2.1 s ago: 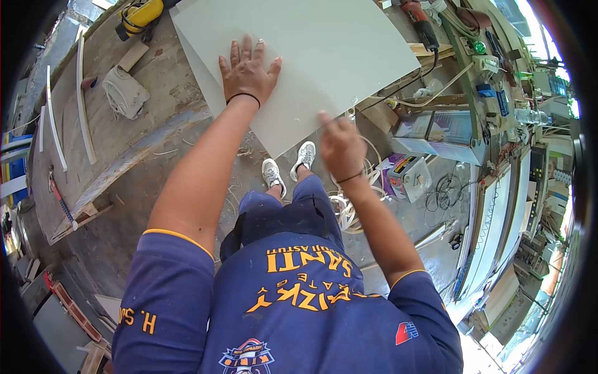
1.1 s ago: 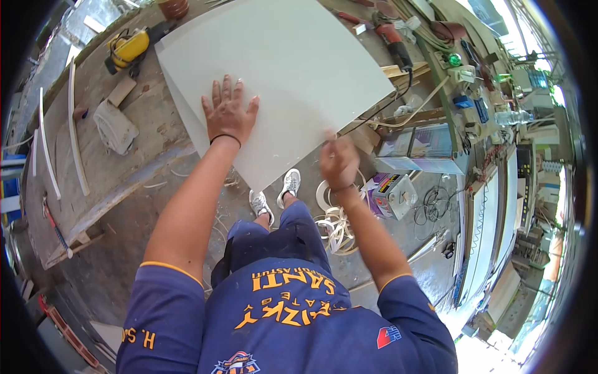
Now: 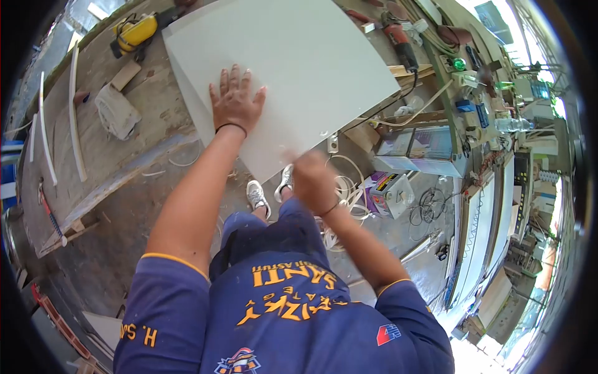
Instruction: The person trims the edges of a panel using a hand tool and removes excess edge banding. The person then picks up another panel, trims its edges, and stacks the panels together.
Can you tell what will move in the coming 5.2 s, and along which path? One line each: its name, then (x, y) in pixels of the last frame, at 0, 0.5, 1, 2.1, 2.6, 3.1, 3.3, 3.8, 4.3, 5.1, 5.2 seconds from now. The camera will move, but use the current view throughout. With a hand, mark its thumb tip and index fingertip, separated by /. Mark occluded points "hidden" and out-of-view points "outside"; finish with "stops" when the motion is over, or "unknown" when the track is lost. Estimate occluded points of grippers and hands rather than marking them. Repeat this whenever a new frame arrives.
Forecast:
small dark trimming blade: hidden hidden hidden hidden hidden hidden (404, 90) (384, 97) (360, 130) (308, 199) (309, 202)
left hand: (262, 88)/(247, 69) (261, 89)/(245, 71) (260, 90)/(245, 72) (306, 155)/(307, 146) (263, 165)/(239, 154) (247, 186)/(247, 185) (231, 165)/(219, 159) (253, 140)/(216, 105) (255, 139)/(219, 104) (264, 211)/(262, 188) (266, 219)/(270, 199)
right hand: (300, 167)/(290, 155) (314, 156)/(303, 144) (353, 128)/(346, 117) (393, 99)/(391, 86) (393, 101)/(389, 88) (380, 105)/(378, 98) (404, 94)/(405, 86) (382, 104)/(383, 100) (256, 200)/(251, 193) (308, 209)/(312, 204) (306, 213)/(312, 207)

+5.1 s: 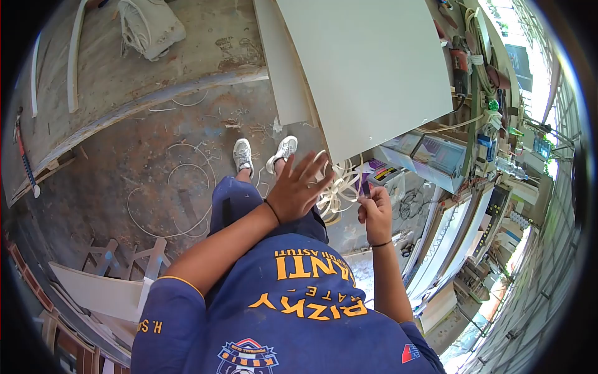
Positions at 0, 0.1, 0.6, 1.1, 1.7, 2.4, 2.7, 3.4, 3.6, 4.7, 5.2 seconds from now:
small dark trimming blade: (365, 189) (365, 192) (357, 195) (340, 169) (335, 169) (333, 169) (333, 168) (330, 163) (334, 168) hidden (426, 122)
left hand: (319, 191)/(330, 168) (316, 199)/(330, 179) (314, 211)/(329, 191) (338, 70)/(331, 44) (332, 68)/(327, 47) unknown
right hand: (363, 198)/(368, 195) (361, 202)/(367, 197) (358, 200)/(358, 191) (344, 183)/(345, 169) (341, 181)/(338, 171) (337, 180)/(335, 169) (336, 179)/(334, 170) (334, 173)/(332, 166) (335, 175)/(336, 171) (391, 177)/(396, 179) (419, 127)/(419, 128)

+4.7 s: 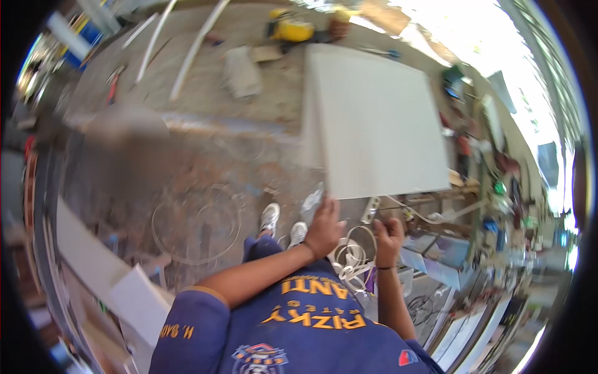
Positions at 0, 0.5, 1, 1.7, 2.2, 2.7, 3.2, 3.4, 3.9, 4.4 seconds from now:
white square panel: (142, 304) (142, 304) (142, 304) (142, 304) (150, 306) (146, 309) (142, 311) (138, 285) (225, 173) (342, 155)
left hand: (342, 223)/(334, 199) (354, 233)/(342, 205) (268, 251)/(255, 239) (208, 318)/(215, 322) (181, 329)/(191, 335) (182, 336)/(192, 335) (154, 335)/(162, 329) (134, 313)/(143, 306) (146, 250)/(167, 240) (239, 163)/(239, 173)
right hand: (376, 222)/(381, 224) (406, 188)/(408, 191) (448, 159)/(448, 156) (378, 150)/(382, 138) (172, 288)/(172, 285) (138, 279)/(136, 267) (133, 291)/(137, 286) (141, 278)/(144, 272) (324, 280)/(328, 277) (396, 271)/(396, 275)

